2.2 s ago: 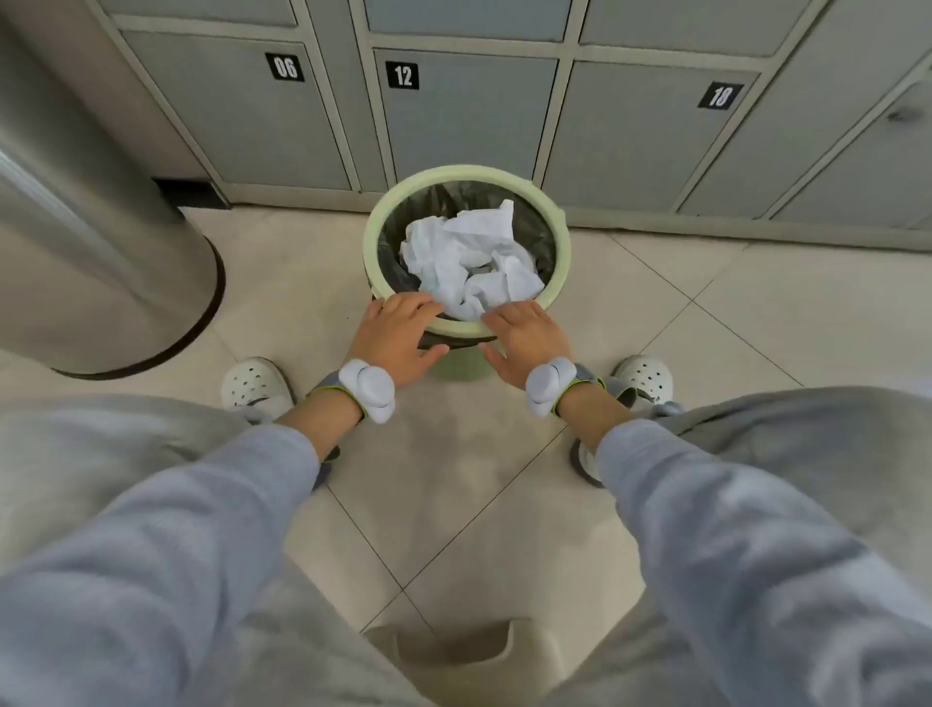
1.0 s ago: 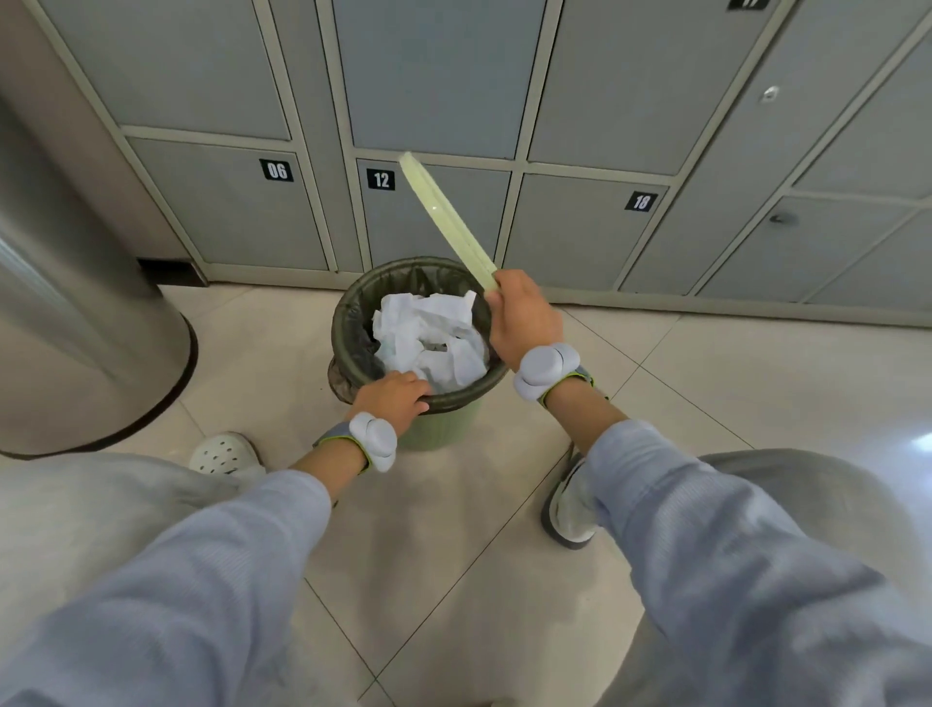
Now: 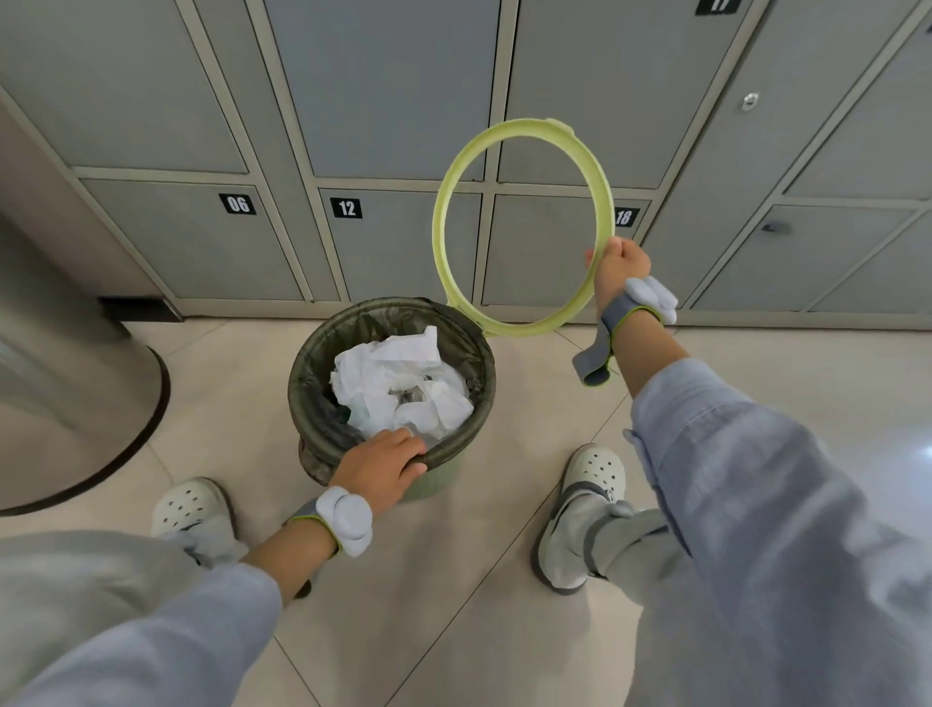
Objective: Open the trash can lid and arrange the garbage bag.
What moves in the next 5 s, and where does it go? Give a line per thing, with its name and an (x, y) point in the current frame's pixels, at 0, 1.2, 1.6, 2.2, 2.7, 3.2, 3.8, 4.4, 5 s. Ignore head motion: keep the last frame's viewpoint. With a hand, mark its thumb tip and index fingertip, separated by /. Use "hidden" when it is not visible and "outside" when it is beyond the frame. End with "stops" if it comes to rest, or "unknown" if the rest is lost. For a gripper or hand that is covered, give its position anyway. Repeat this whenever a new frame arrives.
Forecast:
yellow-green trash can ring lid: (523, 227) (521, 244) (505, 249) stops
dark garbage bag with white paper: (393, 385) (393, 385) (393, 385) (393, 385) (385, 393) (383, 397) (387, 411) stops
left hand: (423, 458)/(418, 451) (423, 457)/(419, 448) (420, 463)/(417, 443) (380, 498)/(368, 493) (352, 471)/(356, 481) (351, 482)/(358, 486) (367, 468)/(371, 474) (323, 447)/(343, 471) (296, 446)/(300, 465)
right hand: (616, 246)/(592, 253) (499, 333)/(512, 326) (467, 414)/(482, 405) (443, 466)/(458, 454) (442, 465)/(434, 463) (454, 468)/(440, 468) (476, 446)/(467, 455) (493, 435)/(487, 455) (504, 435)/(499, 441)

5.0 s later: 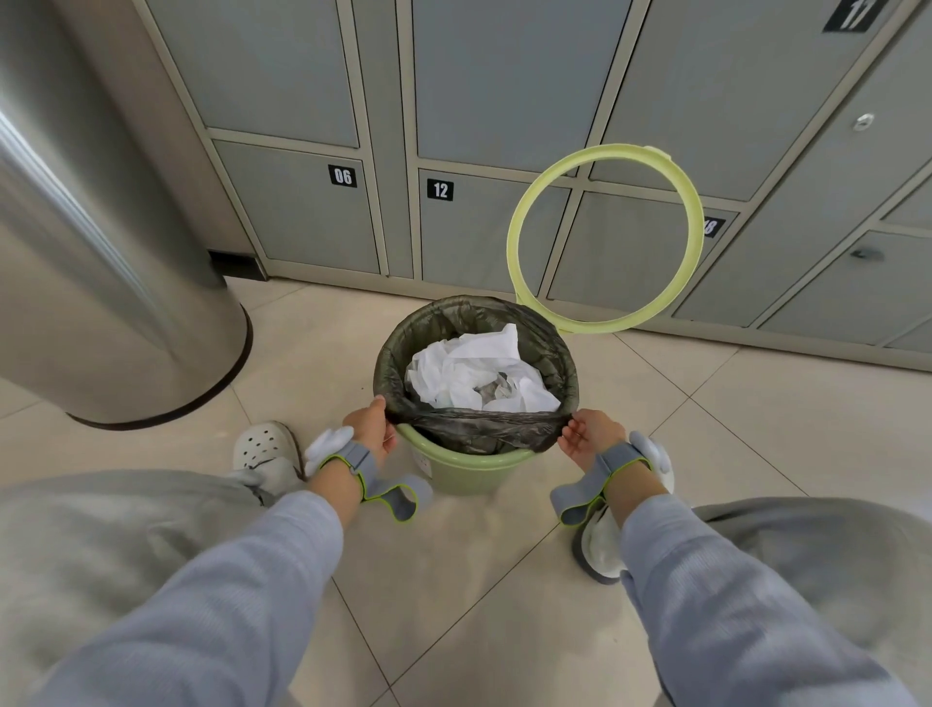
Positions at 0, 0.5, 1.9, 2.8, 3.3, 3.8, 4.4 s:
dark garbage bag with white paper: (478, 375) (477, 378) (473, 383) (483, 394) (480, 391) (478, 393) (479, 372)
left hand: (381, 399)/(386, 415) (398, 374)/(407, 374) (372, 343)/(378, 343) (433, 354)/(442, 358) (393, 346)/(390, 323) (367, 396)/(409, 359) (379, 347)/(381, 359)
right hand: (573, 418)/(571, 422) (551, 380)/(547, 376) (553, 337)/(552, 346) (533, 367)/(540, 371) (563, 364)/(559, 346) (578, 400)/(532, 365) (585, 361)/(585, 373)

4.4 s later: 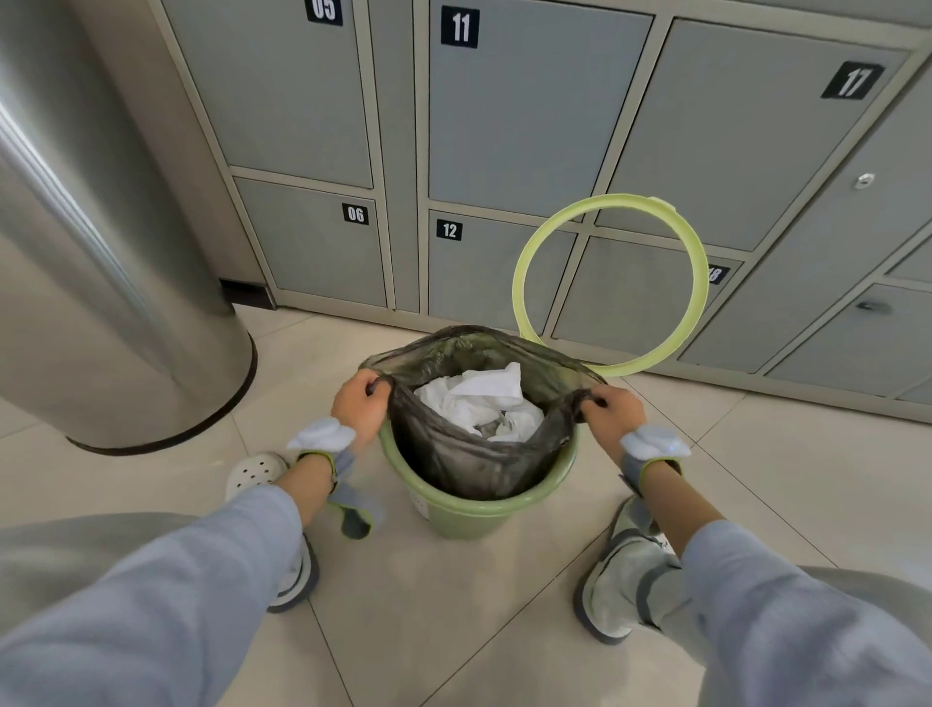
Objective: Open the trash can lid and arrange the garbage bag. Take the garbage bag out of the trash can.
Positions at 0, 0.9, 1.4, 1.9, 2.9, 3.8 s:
dark garbage bag with white paper: (481, 413) (490, 414) (477, 445) (477, 450) (486, 455) (496, 412)
left hand: (380, 384)/(382, 396) (379, 351)/(380, 361) (363, 377)/(363, 388) (367, 384)/(371, 398) (364, 395)/(363, 391) (395, 306)/(401, 306)
right hand: (588, 406)/(588, 419) (601, 372)/(601, 376) (587, 386)/(585, 387) (588, 403)/(590, 407) (605, 387)/(611, 394) (613, 309)/(617, 312)

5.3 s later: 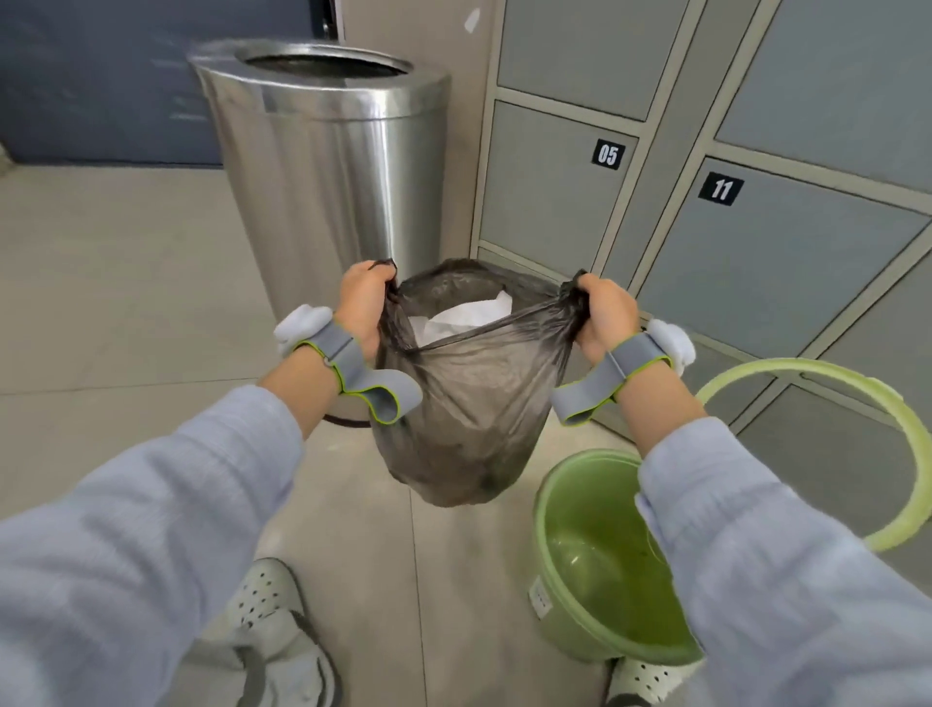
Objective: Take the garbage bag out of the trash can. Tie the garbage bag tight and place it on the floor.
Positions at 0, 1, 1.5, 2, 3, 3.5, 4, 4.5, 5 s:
dark garbage bag with white paper: (472, 382) (430, 471) (431, 473) (423, 468) (431, 502) (431, 499) (424, 504) (405, 512) (405, 521)
left hand: (392, 274)/(392, 278) (381, 424)/(385, 426) (381, 446)/(385, 436) (368, 428)/(384, 434) (342, 458)/(349, 456) (365, 450)/(376, 445) (356, 462)/(367, 466) (405, 454)/(414, 457) (422, 470)/(429, 473)
right hand: (569, 287)/(573, 289) (486, 426)/(490, 420) (478, 433)/(474, 425) (474, 412)/(470, 405) (500, 450)/(498, 442) (491, 441)/(482, 436) (491, 443)/(480, 444) (426, 463)/(414, 463) (425, 483)/(427, 475)

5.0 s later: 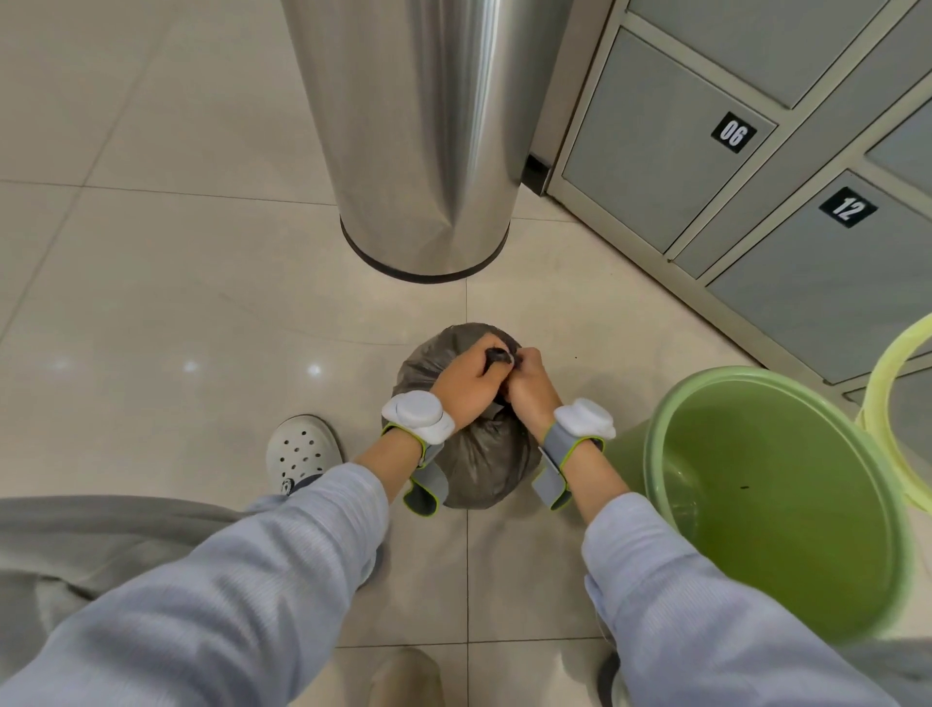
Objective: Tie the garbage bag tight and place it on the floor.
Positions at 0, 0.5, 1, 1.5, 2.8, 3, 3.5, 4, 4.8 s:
dark garbage bag with white paper: (473, 415) (478, 418) (464, 427) (460, 430) (497, 431) (496, 430) (481, 418) (485, 412) (490, 422)
left hand: (503, 357)/(513, 362) (502, 366)/(509, 372) (492, 374)/(506, 373) (497, 397)/(487, 375) (501, 378)/(509, 366) (500, 369)/(508, 353) (456, 371)/(469, 373) (434, 377)/(442, 381) (446, 374)/(452, 378)
right hand: (501, 371)/(503, 361) (509, 396)/(493, 389) (486, 368)/(470, 384) (520, 381)/(506, 383) (520, 390)/(513, 376) (518, 384)/(508, 378) (544, 376)/(532, 379) (555, 381)/(541, 388) (552, 378)/(541, 388)

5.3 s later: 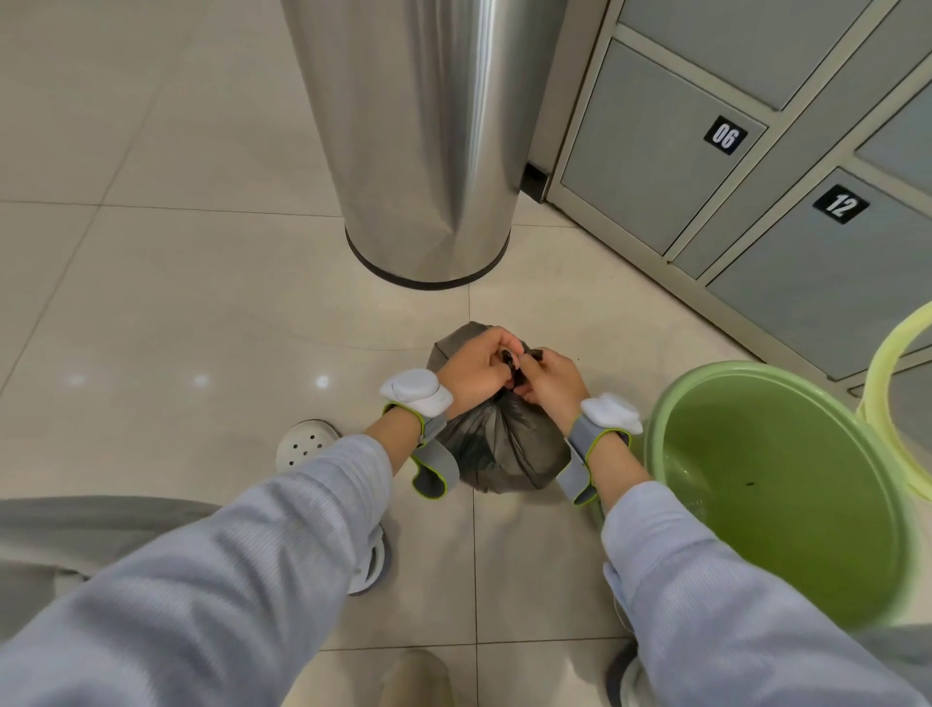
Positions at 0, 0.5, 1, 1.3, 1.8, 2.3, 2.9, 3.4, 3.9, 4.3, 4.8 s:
left hand: (500, 368)/(522, 354) (508, 363)/(523, 355) (519, 360)/(535, 355) (512, 357)/(536, 348) (488, 368)/(491, 372) (476, 364)/(482, 372) (505, 379)/(499, 375) (506, 389)/(509, 377) (509, 375)/(504, 365) stops
right hand: (522, 358)/(514, 366) (522, 362)/(519, 361) (501, 376)/(493, 360) (508, 363)/(499, 376) (519, 365)/(509, 378) (540, 365)/(519, 381) (522, 363)/(514, 376) (512, 378)/(505, 381) (521, 374)/(517, 376) (524, 370)/(522, 372) (515, 376)/(516, 378)

